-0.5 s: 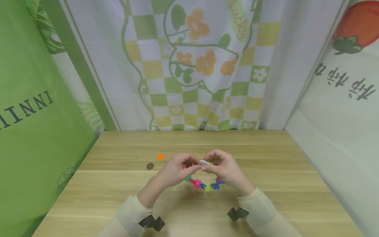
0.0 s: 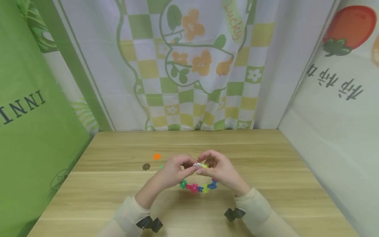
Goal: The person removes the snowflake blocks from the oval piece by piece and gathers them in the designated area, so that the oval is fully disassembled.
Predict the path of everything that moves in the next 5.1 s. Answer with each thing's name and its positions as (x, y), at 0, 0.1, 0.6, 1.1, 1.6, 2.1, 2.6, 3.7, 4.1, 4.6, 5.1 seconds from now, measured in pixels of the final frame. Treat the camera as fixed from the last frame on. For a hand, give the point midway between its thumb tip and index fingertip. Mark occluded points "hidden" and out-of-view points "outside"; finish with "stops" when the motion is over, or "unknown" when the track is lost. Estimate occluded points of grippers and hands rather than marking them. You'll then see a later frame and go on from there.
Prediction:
white snowflake block: (198, 165) (195, 162) (190, 161) (190, 162) (188, 164) (184, 165) (173, 158) (153, 168) (146, 172) stops
yellow snowflake block: (204, 166) (202, 165) (197, 162) (198, 163) (196, 164) (196, 164) (198, 163) (199, 163) (199, 163) (196, 164) (197, 165)
left hand: (200, 168) (199, 166) (197, 160) (197, 164) (195, 165) (193, 166) (181, 159) (157, 168) (167, 158) (186, 162) (198, 167)

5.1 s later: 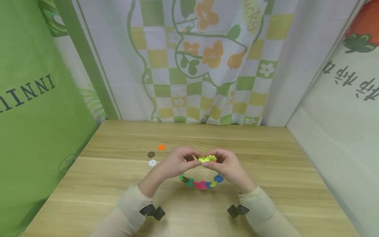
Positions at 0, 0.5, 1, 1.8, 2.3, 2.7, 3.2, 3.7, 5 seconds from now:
yellow snowflake block: (203, 159) (200, 157) (199, 160) (198, 161) (198, 160) (185, 156) (172, 152) (164, 163) hidden
yellow snowflake block: (211, 159) (208, 156) (207, 158) (205, 159) (204, 159) (210, 156) (209, 157) (208, 158) (204, 162)
left hand: (205, 161) (201, 158) (206, 162) (205, 162) (203, 162) (198, 155) (181, 153) (170, 163) (197, 162)

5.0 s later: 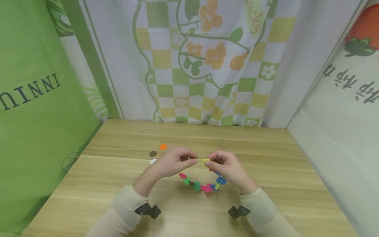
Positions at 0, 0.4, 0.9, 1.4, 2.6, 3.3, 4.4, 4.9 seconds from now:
yellow snowflake block: (206, 161) (205, 162) (203, 162) (201, 159) (198, 157) (196, 160) stops
pink snowflake block: hidden (210, 170) (209, 171) (207, 162) (203, 160) stops

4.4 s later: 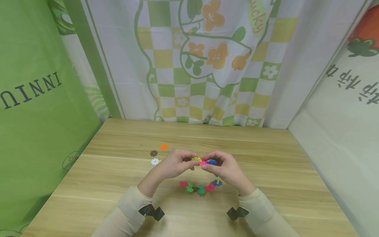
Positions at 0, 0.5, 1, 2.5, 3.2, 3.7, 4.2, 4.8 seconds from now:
yellow snowflake block: (197, 160) (197, 160) (195, 159) (186, 154) (177, 158) (177, 159) (177, 162) hidden
left hand: (203, 161) (203, 161) (202, 160) (192, 153) (183, 157) (181, 157) (182, 155) (195, 158)

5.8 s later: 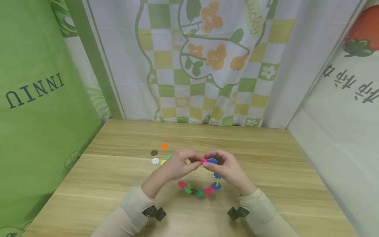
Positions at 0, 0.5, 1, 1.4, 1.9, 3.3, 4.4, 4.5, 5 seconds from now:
pink snowflake block: (205, 161) (200, 158) (200, 159) (200, 159) (199, 159) (201, 159) (200, 158) (198, 157) (186, 154)
left hand: (206, 163) (201, 160) (203, 162) (205, 162) (206, 162) (205, 160) (204, 159) (203, 159) (193, 154)

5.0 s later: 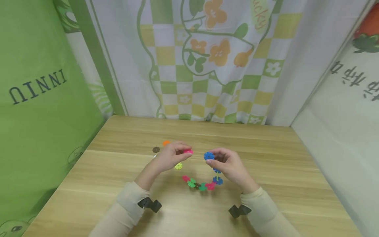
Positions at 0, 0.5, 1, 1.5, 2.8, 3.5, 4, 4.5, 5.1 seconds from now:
multicolored snowflake block chain: (211, 186) (212, 187) (212, 187) (213, 188) (209, 190) (209, 187) (211, 188) (217, 185) (221, 179)
pink snowflake block: (188, 151) (177, 155) (170, 163) (171, 164) (170, 170) hidden hidden hidden hidden
left hand: (195, 152) (184, 155) (176, 163) (175, 164) (196, 156) (208, 159) (209, 160) (207, 160) (206, 157)

